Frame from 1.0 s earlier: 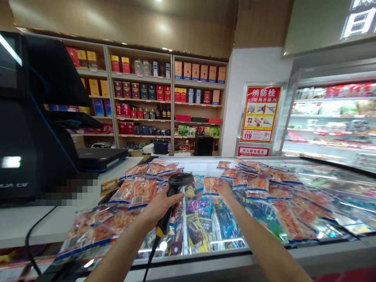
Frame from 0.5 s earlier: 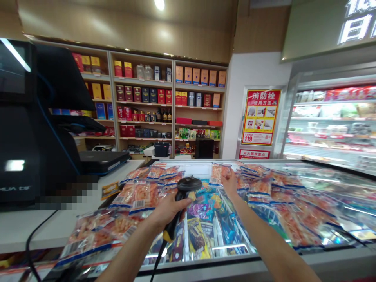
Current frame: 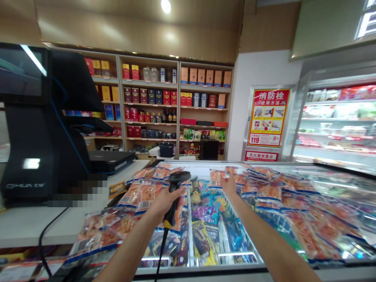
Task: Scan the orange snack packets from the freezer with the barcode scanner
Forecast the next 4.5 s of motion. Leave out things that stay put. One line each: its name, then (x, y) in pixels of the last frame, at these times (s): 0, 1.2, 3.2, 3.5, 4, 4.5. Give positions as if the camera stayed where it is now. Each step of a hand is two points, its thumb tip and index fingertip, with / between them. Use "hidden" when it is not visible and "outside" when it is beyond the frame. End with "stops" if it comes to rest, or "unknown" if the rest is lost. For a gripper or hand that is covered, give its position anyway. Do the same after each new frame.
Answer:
black and yellow barcode scanner: (175, 189) (186, 187) (175, 194) (169, 195) (183, 187) (183, 180)
orange snack packet: (217, 179) (196, 177) stops
orange snack packet: hidden (238, 178) (213, 184) (196, 194) (199, 195) (199, 195)
left hand: (186, 188)/(179, 196) (196, 189)/(189, 196) (187, 196)/(179, 202) (181, 196)/(173, 204) (193, 189)/(187, 197) (192, 182)/(187, 192)
right hand: (223, 178)/(227, 171) (240, 184)/(236, 179) (220, 184)/(219, 184) (205, 193)/(203, 194) (226, 180)/(225, 179) (235, 177)/(234, 177)

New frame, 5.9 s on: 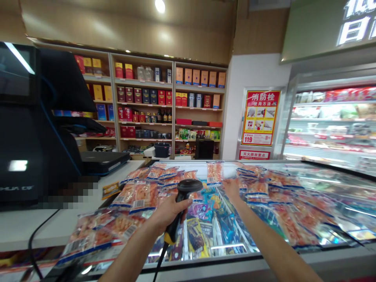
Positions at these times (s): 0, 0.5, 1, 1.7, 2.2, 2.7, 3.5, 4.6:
black and yellow barcode scanner: (184, 197) (163, 187) (161, 185) (187, 186) (196, 186) (186, 185) (175, 197) (167, 193)
orange snack packet: (214, 173) (198, 169) (188, 173) stops
orange snack packet: hidden hidden hidden (247, 168) (252, 170) (246, 169) (217, 167) (188, 189)
left hand: (192, 199)/(186, 207) (175, 189)/(168, 195) (170, 185)/(165, 192) (197, 188)/(190, 197) (205, 187)/(199, 197) (196, 188)/(190, 194) (184, 200)/(177, 209) (179, 194)/(172, 200)
right hand: (223, 181)/(221, 182) (204, 174)/(203, 176) (190, 178)/(188, 175) (249, 173)/(250, 166) (256, 174)/(255, 176) (252, 173)/(253, 174) (226, 175)/(225, 176) (194, 186)/(191, 180)

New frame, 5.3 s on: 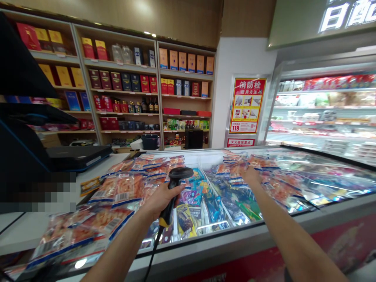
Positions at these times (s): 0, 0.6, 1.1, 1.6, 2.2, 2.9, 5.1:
black and yellow barcode scanner: (175, 184) (182, 184) (162, 188) (112, 184) (97, 187) (161, 183) (160, 186)
orange snack packet: (238, 171) (234, 162) (193, 159) (166, 159) (134, 182) hidden hidden
left hand: (185, 185)/(179, 191) (193, 188)/(186, 197) (173, 189)/(165, 196) (126, 183)/(121, 191) (115, 187)/(109, 198) (172, 185)/(165, 193) (171, 187)/(165, 194)
right hand: (241, 168)/(246, 170) (240, 161)/(241, 160) (203, 158)/(204, 158) (182, 157)/(184, 154) (152, 179)/(151, 174) (221, 174)/(222, 167) unknown

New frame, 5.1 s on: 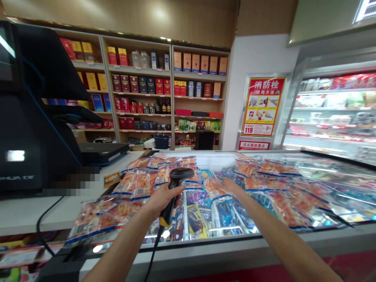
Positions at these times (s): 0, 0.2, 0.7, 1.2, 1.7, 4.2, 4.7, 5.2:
black and yellow barcode scanner: (176, 184) (169, 186) (166, 186) (140, 178) (82, 182) (166, 182) (182, 185) (181, 183)
orange snack packet: hidden (217, 182) (203, 159) (179, 160) (156, 161) hidden hidden hidden
orange snack packet: hidden hidden hidden hidden hidden (233, 189) (226, 166) (225, 165)
left hand: (186, 186)/(180, 192) (179, 189)/(172, 195) (175, 190)/(168, 196) (152, 180)/(146, 186) (100, 182)/(97, 194) (177, 184)/(171, 193) (190, 192)/(183, 198) (189, 187)/(182, 195)

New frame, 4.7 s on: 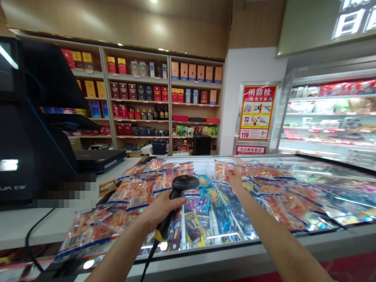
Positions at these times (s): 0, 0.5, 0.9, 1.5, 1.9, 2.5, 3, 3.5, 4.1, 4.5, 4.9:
black and yellow barcode scanner: (179, 191) (178, 189) (143, 184) (148, 185) (174, 181) (179, 183) (184, 186) (178, 191) (187, 194) (165, 189) (126, 189)
orange snack packet: (223, 172) (222, 171) (196, 160) (183, 165) hidden hidden hidden hidden hidden hidden hidden
orange snack packet: hidden hidden hidden (237, 173) (237, 173) (237, 174) (222, 184) (221, 174) (223, 171) (218, 165) (181, 156)
left hand: (187, 198)/(180, 204) (186, 193)/(179, 201) (156, 185)/(149, 192) (160, 187)/(154, 193) (184, 186)/(178, 194) (188, 186)/(182, 193) (192, 189)/(186, 196) (187, 193)/(181, 201) (196, 199)/(188, 205) (176, 191)/(168, 197) (140, 188)/(132, 197)
right hand: (225, 170)/(227, 172) (223, 168)/(225, 171) (200, 160)/(200, 160) (197, 168)/(197, 162) (228, 181)/(228, 176) (230, 183)/(230, 179) (230, 191)/(230, 192) (225, 176)/(224, 180) (227, 173)/(227, 175) (221, 166)/(221, 168) (188, 156)/(190, 154)

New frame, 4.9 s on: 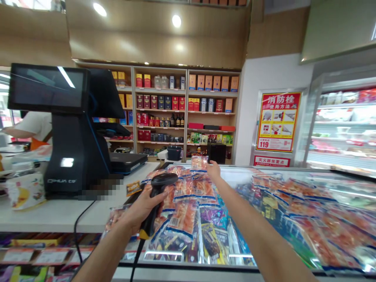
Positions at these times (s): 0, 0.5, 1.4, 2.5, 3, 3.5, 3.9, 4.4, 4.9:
black and yellow barcode scanner: (158, 190) (159, 192) (207, 212) (203, 213) (206, 220) (189, 215) (205, 223) (214, 222) (214, 220)
orange snack packet: (200, 163) (203, 173) hidden hidden hidden hidden hidden hidden hidden
orange snack packet: hidden hidden (259, 223) (252, 194) (238, 195) (219, 223) (231, 233) stops
orange snack packet: hidden hidden hidden hidden hidden (300, 215) (300, 215) (286, 208) (256, 205)
left hand: (169, 191)/(162, 199) (170, 194)/(163, 200) (218, 216)/(212, 225) (214, 219)/(206, 227) (218, 227)/(210, 235) (201, 219)/(195, 224) (218, 229)/(212, 233) (226, 229)/(220, 238) (225, 226)/(219, 235)
right hand: (207, 163)/(209, 162) (208, 173)/(207, 169) (254, 223)/(242, 212) (250, 191)/(254, 183) (237, 189)/(241, 180) (216, 209)/(214, 197) (244, 201)/(243, 192) (279, 219)/(271, 214) (258, 204)/(260, 203)

